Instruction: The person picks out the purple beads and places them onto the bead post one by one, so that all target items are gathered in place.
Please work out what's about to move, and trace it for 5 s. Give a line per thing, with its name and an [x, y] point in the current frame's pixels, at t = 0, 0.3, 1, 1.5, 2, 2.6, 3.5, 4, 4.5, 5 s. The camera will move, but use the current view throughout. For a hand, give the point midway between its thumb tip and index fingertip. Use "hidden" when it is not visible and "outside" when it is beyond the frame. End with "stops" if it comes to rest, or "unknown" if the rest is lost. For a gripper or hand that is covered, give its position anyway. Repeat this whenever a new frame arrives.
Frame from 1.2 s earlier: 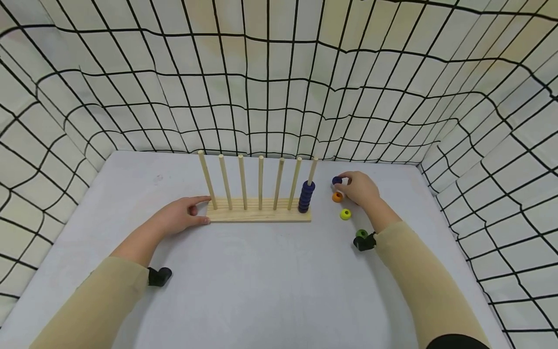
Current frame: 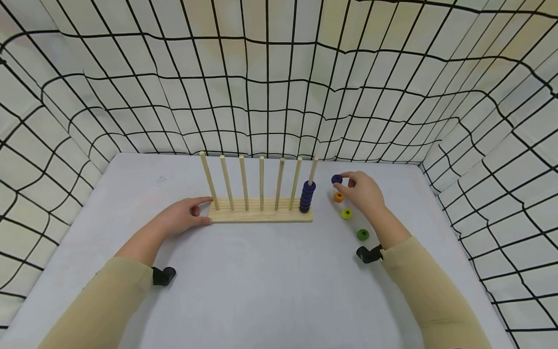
purple bead: [337, 179] [336, 178] [333, 178] [330, 176] [330, 173] [329, 166] [323, 156] [320, 155] [318, 156] [316, 159]
right hand: [327, 182] [326, 180] [322, 179] [319, 178] [318, 175] [318, 166] [313, 158] [310, 158] [307, 158] [304, 160]

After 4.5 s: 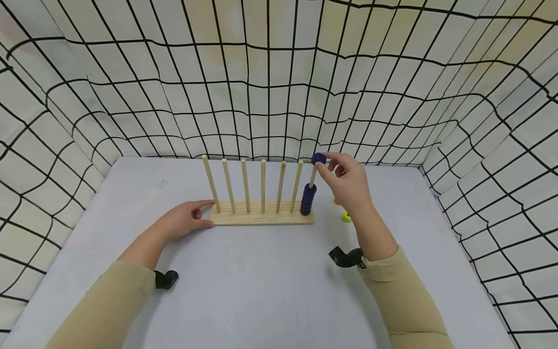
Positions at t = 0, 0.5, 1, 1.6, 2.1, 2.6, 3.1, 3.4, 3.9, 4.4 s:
purple bead: [319, 159] [316, 162] [316, 164] [316, 163] [311, 181] stops
right hand: [307, 161] [304, 163] [305, 165] [305, 164] [307, 162] [312, 163] [320, 165] [325, 167] [331, 170] [338, 175]

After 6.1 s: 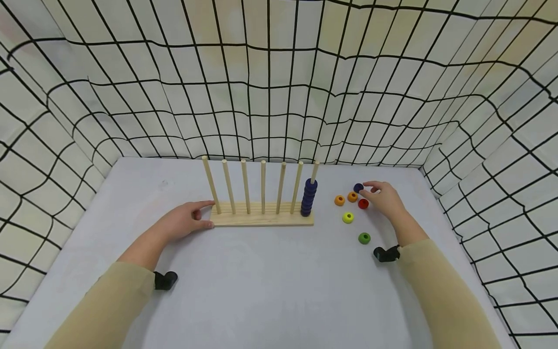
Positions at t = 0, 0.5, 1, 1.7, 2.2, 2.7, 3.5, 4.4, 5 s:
purple bead: [358, 188] [358, 188] [359, 188] [359, 187] [363, 185] [365, 186] [363, 184] [355, 188] [343, 183]
right hand: [351, 188] [348, 187] [348, 187] [349, 187] [352, 185] [354, 186] [352, 185] [344, 187] [332, 183]

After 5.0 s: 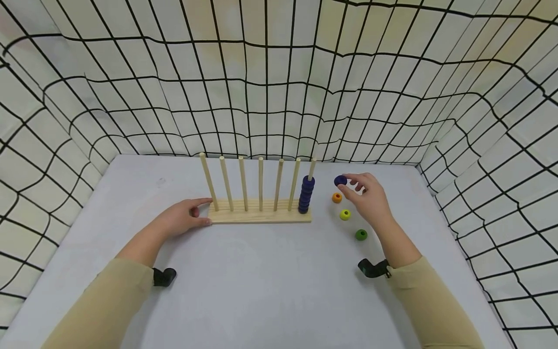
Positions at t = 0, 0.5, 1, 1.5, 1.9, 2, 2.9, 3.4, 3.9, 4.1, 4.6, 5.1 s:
purple bead: [340, 180] [335, 175] [330, 167] [323, 157] [320, 157] [319, 157] [314, 163] [314, 163] [314, 163] [310, 175] stops
right hand: [329, 181] [324, 175] [320, 167] [312, 157] [309, 157] [308, 157] [302, 162] [302, 163] [303, 163] [304, 163] [306, 164] [309, 168]

